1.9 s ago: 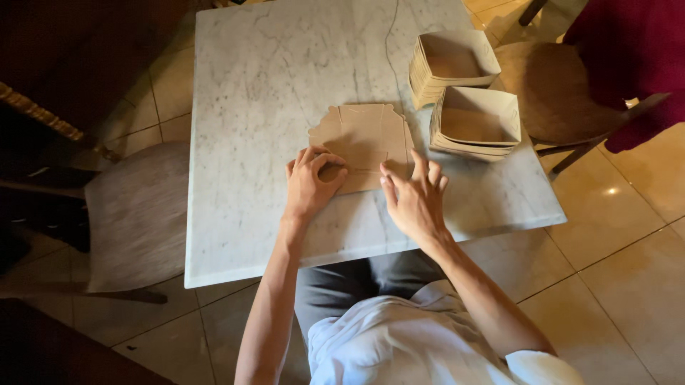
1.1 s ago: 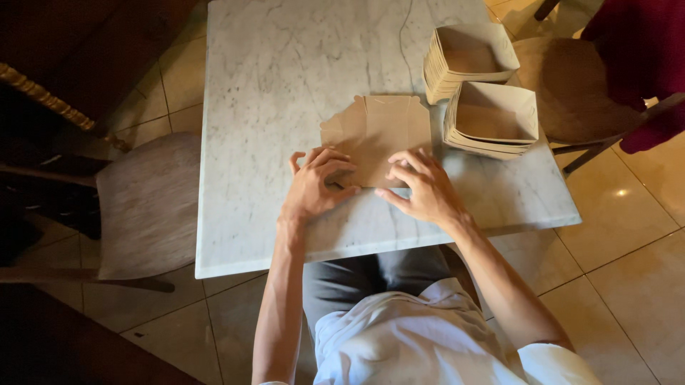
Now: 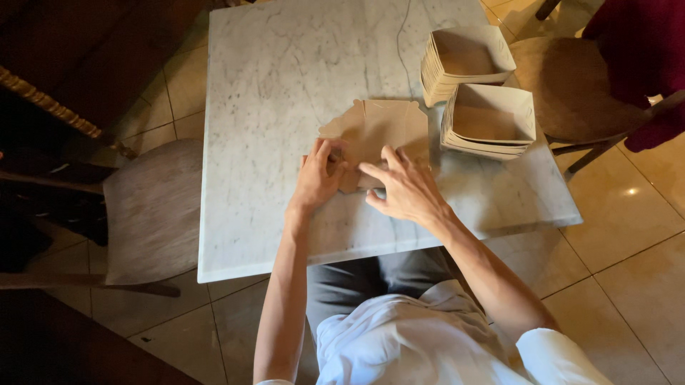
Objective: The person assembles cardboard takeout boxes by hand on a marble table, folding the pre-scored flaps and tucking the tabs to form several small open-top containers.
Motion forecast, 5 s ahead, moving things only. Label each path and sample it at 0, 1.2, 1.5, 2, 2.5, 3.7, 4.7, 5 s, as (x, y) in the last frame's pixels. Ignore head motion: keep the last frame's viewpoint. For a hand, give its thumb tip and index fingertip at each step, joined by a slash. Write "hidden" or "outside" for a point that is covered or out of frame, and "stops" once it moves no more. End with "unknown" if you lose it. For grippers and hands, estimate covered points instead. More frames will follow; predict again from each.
left hand: (349, 167)/(343, 150) (383, 181)/(380, 171) (387, 181)/(389, 172) (387, 184)/(397, 164) (389, 200)/(393, 165) (358, 173)/(353, 171) (348, 171)/(345, 163) (350, 173)/(343, 161)
right hand: (372, 194)/(361, 172) (413, 178)/(415, 175) (411, 150)/(414, 155) (415, 176)/(406, 167) (420, 175)/(418, 151) (378, 165)/(376, 164) (401, 176)/(397, 162) (399, 172)/(402, 163)

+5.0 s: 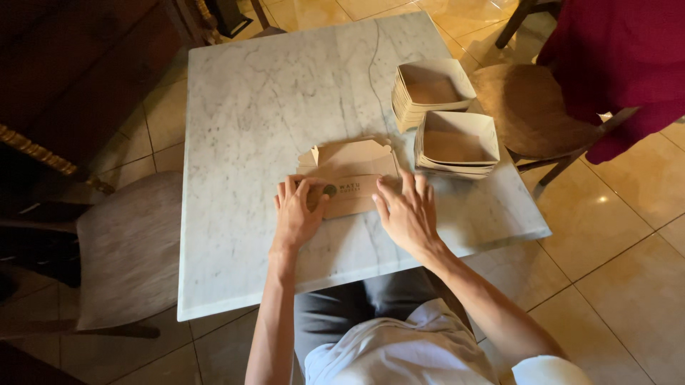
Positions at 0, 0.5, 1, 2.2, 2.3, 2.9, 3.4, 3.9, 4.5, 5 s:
left hand: (329, 199)/(322, 188) (335, 200)/(338, 200) (339, 211)/(342, 202) (333, 199)/(338, 194) (336, 199)/(338, 193) (336, 204)/(339, 196) (337, 221)/(328, 195) (322, 190)/(311, 193) (319, 203)/(314, 193) (315, 206)/(318, 192)
right hand: (376, 196)/(379, 187) (356, 204)/(357, 203) (372, 208)/(370, 205) (355, 170)/(358, 167) (356, 171)/(354, 165) (390, 198)/(379, 189) (356, 184)/(359, 183) (355, 212)/(350, 210) (342, 215)/(332, 213) (364, 205)/(344, 194)

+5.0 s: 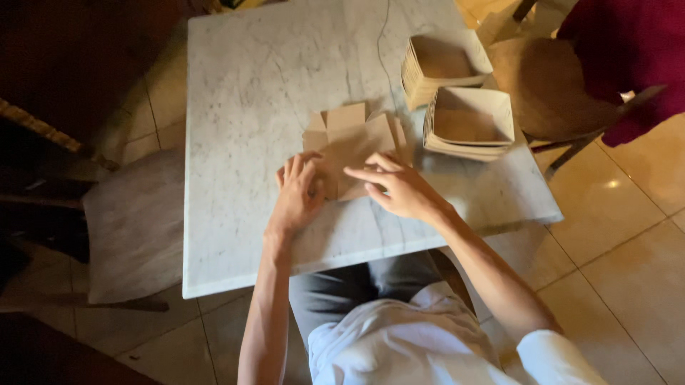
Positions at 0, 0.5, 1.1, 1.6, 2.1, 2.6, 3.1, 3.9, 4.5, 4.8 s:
brown cardboard takeout box blank: (351, 151) (348, 148) (347, 148) (347, 148) (350, 149) (347, 132) (363, 125) (375, 129) stops
left hand: (321, 188)/(325, 174) (370, 197)/(370, 163) (376, 193)/(379, 175) (375, 194)/(377, 174) (376, 203)/(373, 183) (355, 151)/(353, 149) (355, 128)/(348, 120) (371, 115)/(355, 101) (389, 117)/(385, 110) (366, 111)/(369, 119)
right hand: (371, 188)/(351, 176) (395, 187)/(399, 182) (387, 151)/(388, 147) (398, 177)/(388, 174) (399, 176)/(397, 158) (388, 154)/(383, 150) (378, 127)/(386, 127) (383, 129)/(384, 122) (388, 119)/(396, 123) (418, 109)/(400, 103)

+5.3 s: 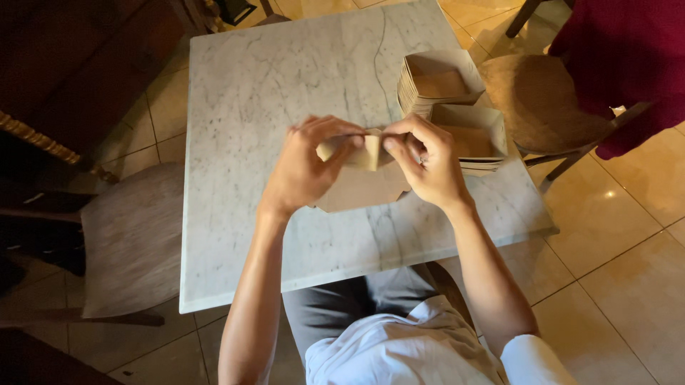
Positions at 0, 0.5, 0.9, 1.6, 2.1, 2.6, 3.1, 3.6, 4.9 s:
brown cardboard takeout box blank: (364, 150) (362, 147) (369, 157) (382, 144) (374, 145) (374, 154) (373, 160) (374, 153) (366, 152)
left hand: (359, 141)/(368, 138) (324, 148)/(320, 141) (379, 168)/(372, 145) (367, 147)/(366, 148) (369, 148)/(366, 120) (373, 161)/(368, 127) (370, 166)/(367, 129) (373, 156)/(355, 139) (356, 135)/(359, 146)
right hand: (387, 141)/(382, 135) (391, 158)/(417, 137) (372, 176)/(377, 154) (396, 140)/(396, 137) (391, 142)/(368, 122) (388, 147)/(372, 141) (388, 156)/(370, 144) (386, 151)/(374, 129) (378, 150)/(372, 145)

